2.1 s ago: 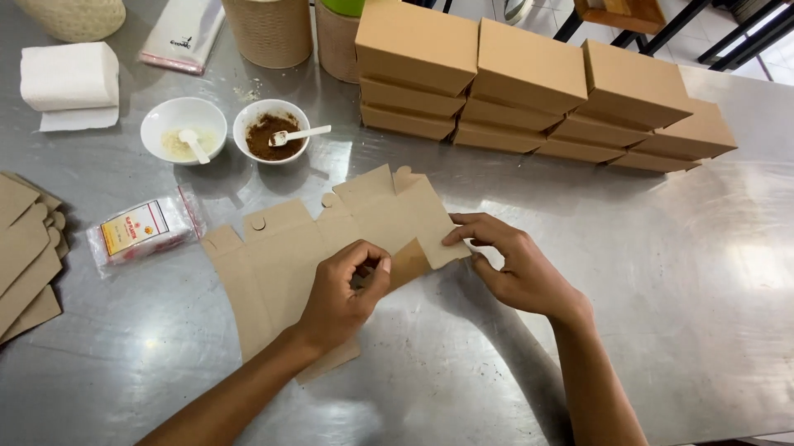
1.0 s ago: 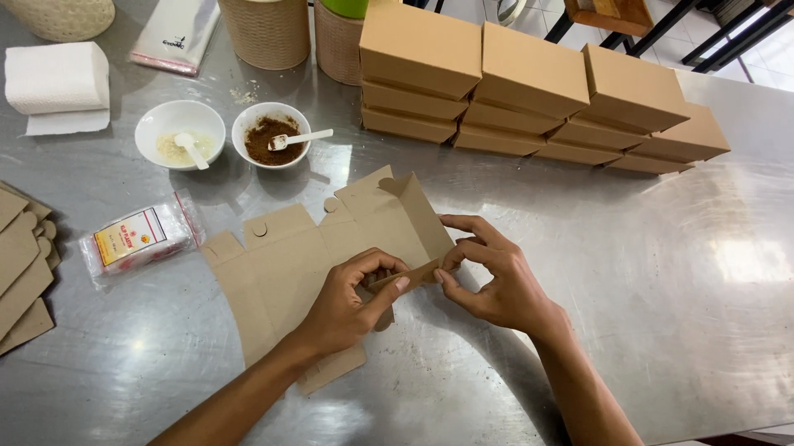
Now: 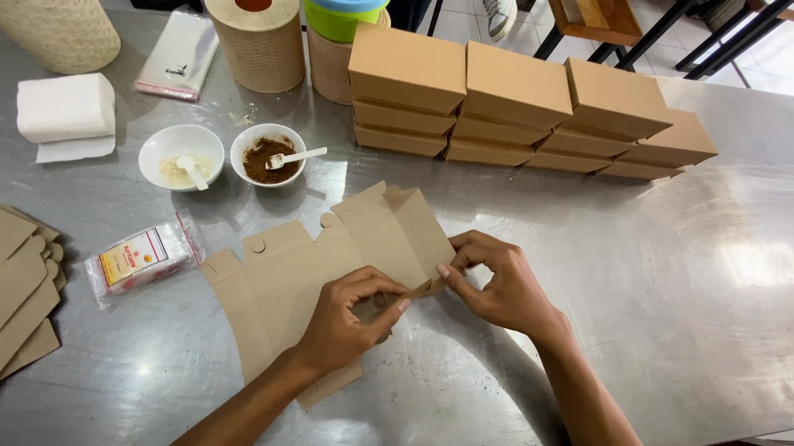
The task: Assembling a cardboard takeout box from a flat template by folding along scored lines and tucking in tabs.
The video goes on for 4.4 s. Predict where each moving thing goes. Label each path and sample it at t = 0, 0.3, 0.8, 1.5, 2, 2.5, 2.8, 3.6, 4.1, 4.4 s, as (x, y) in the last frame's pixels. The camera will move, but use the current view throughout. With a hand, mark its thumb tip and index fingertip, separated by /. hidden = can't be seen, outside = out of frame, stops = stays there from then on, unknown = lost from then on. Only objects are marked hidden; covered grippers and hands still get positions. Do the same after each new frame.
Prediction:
brown cardboard box template: (325, 273) (326, 279) (321, 289) (310, 304) (330, 312) (337, 316) (332, 312) stops
left hand: (408, 304)/(413, 296) (428, 335)/(424, 332) (396, 285)/(370, 214) (300, 236)/(310, 226) (350, 271)/(340, 242) (368, 310)/(362, 258) (375, 342)/(364, 255) (372, 340)/(365, 247) stops
right hand: (440, 270)/(452, 282) (455, 283)/(445, 220) (425, 271)/(414, 237) (339, 362)/(311, 343) (333, 403)/(316, 366) (417, 261)/(402, 249) (387, 347)/(384, 231) (384, 260)/(407, 206) (383, 315)/(413, 203) (383, 355)/(396, 218)

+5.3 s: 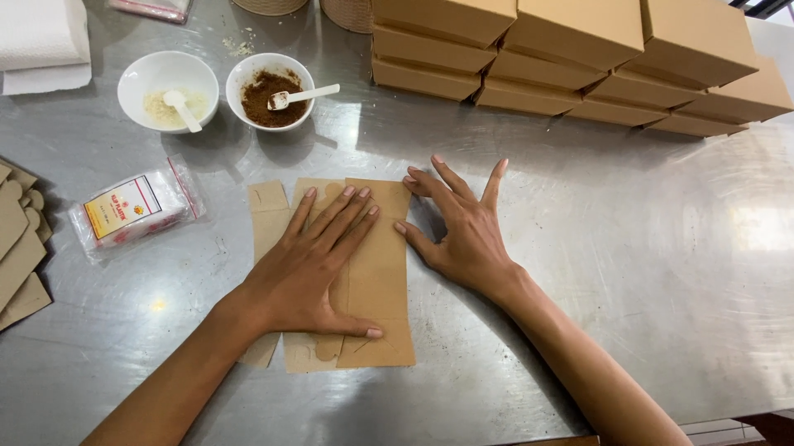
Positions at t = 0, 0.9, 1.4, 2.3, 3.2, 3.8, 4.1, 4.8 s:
right hand: (396, 226)/(413, 171) (396, 312)/(407, 179) (395, 249)/(409, 173) (391, 299)/(407, 177) (392, 284)/(409, 178) (399, 229)/(409, 179) (395, 236)/(408, 179) (398, 329)/(401, 185)

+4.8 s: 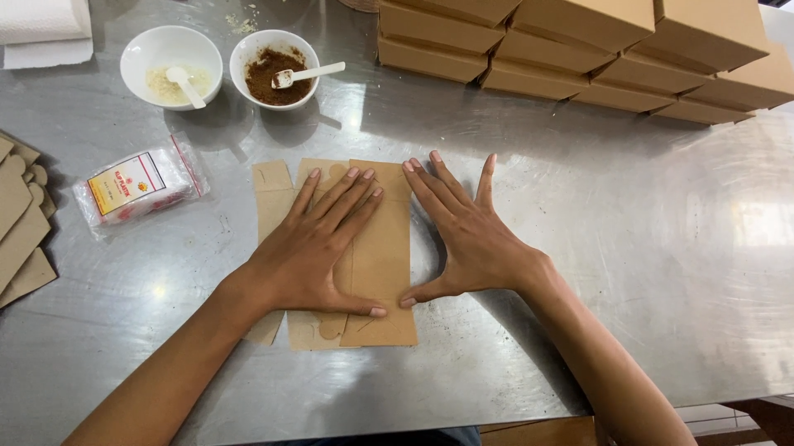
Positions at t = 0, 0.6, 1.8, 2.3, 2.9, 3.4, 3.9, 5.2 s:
brown cardboard box template: (342, 253) (342, 253) (344, 253) (344, 253) (343, 253) (343, 256) (341, 258) (413, 268)
left hand: (385, 321)/(383, 189) (386, 321)/(383, 189) (385, 322)/(385, 190) (385, 322)/(385, 190) (384, 321)/(382, 189) (382, 321)/(381, 187) (315, 227)/(295, 197) (499, 332)/(488, 272)
right hand: (402, 309)/(406, 166) (399, 222)/(416, 148) (404, 299)/(417, 155) (389, 282)/(417, 154) (402, 208)/(414, 160) (391, 275)/(416, 156) (399, 304)/(415, 167) (515, 168)/(504, 152)

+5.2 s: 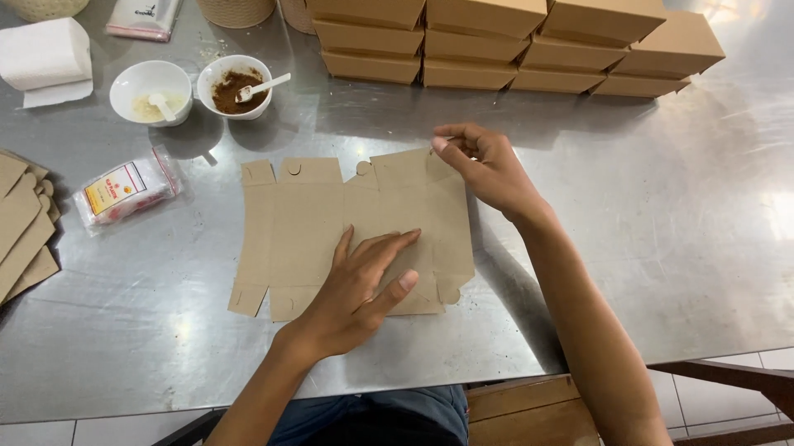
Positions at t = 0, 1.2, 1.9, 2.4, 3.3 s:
brown cardboard box template: (354, 235) (347, 237) (404, 219) (404, 231) (401, 230)
left hand: (416, 275)/(422, 234) (222, 173)/(253, 194) (372, 179)/(388, 173) (356, 198)/(358, 178) (351, 195)/(344, 155)
right hand: (439, 142)/(435, 133) (356, 237)/(339, 216) (444, 126)/(414, 158) (416, 190)/(416, 179) (397, 207)/(385, 168)

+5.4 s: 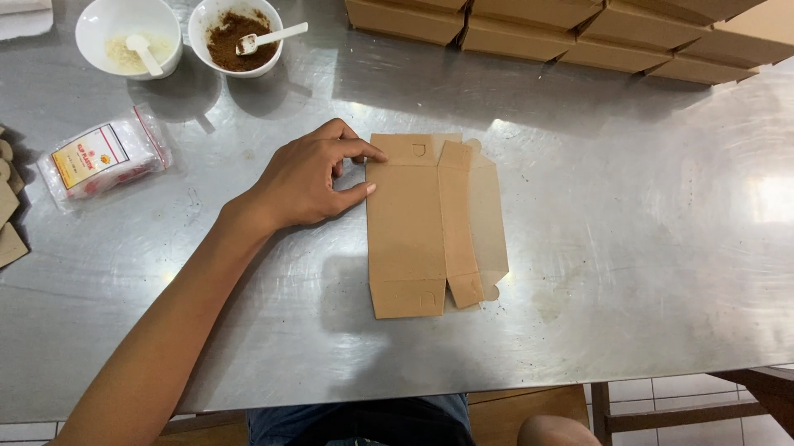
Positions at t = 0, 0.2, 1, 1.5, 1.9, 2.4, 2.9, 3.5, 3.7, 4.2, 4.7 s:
left hand: (369, 191)/(378, 164) (371, 214)/(380, 165) (372, 240)/(380, 159) (364, 198)/(377, 142) (366, 208)/(370, 131) (375, 272)/(382, 129) (372, 223)/(383, 127) (366, 183)/(377, 137) (371, 190)/(374, 136) (373, 225)/(379, 142) (374, 274)/(384, 148)
right hand: (548, 408)/(581, 424) (456, 292)/(467, 299) outside (426, 178)/(411, 163) stops

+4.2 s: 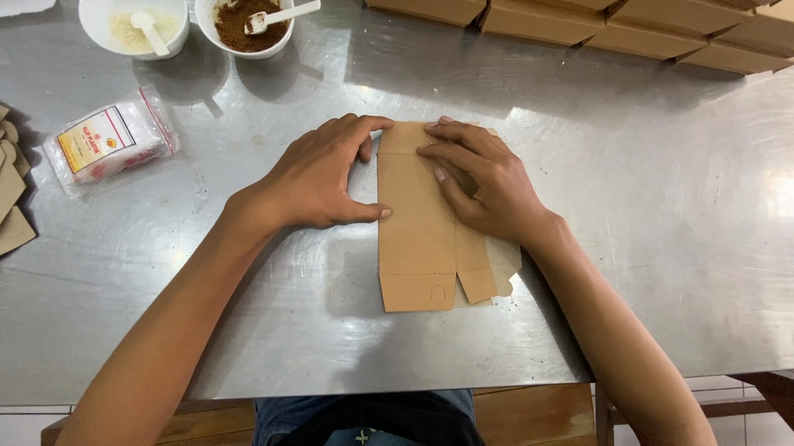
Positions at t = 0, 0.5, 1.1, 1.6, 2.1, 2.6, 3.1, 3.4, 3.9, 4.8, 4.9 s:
brown cardboard box template: (444, 216) (444, 216) (445, 215) (444, 215) (445, 217) (446, 216) (445, 216) (445, 217) (449, 218) (443, 246) (423, 246)
left hand: (383, 216)/(391, 129) (383, 267)/(396, 135) (383, 211)/(390, 121) (373, 162)/(386, 116) (386, 238)/(399, 144) (386, 284)/(402, 139) (390, 242)/(402, 142) (389, 203)/(400, 145) (378, 158)/(398, 151) (408, 296)/(340, 170) (369, 293)/(312, 173)
right hand: (440, 169)/(421, 152) (440, 169)/(421, 153) (440, 168)/(422, 153) (440, 170)/(422, 153) (440, 169)/(422, 151) (440, 170)/(423, 150) (443, 170)/(423, 149) (442, 169)/(423, 150) (502, 133)/(482, 116) (437, 190)/(397, 182) (398, 207)/(357, 188)

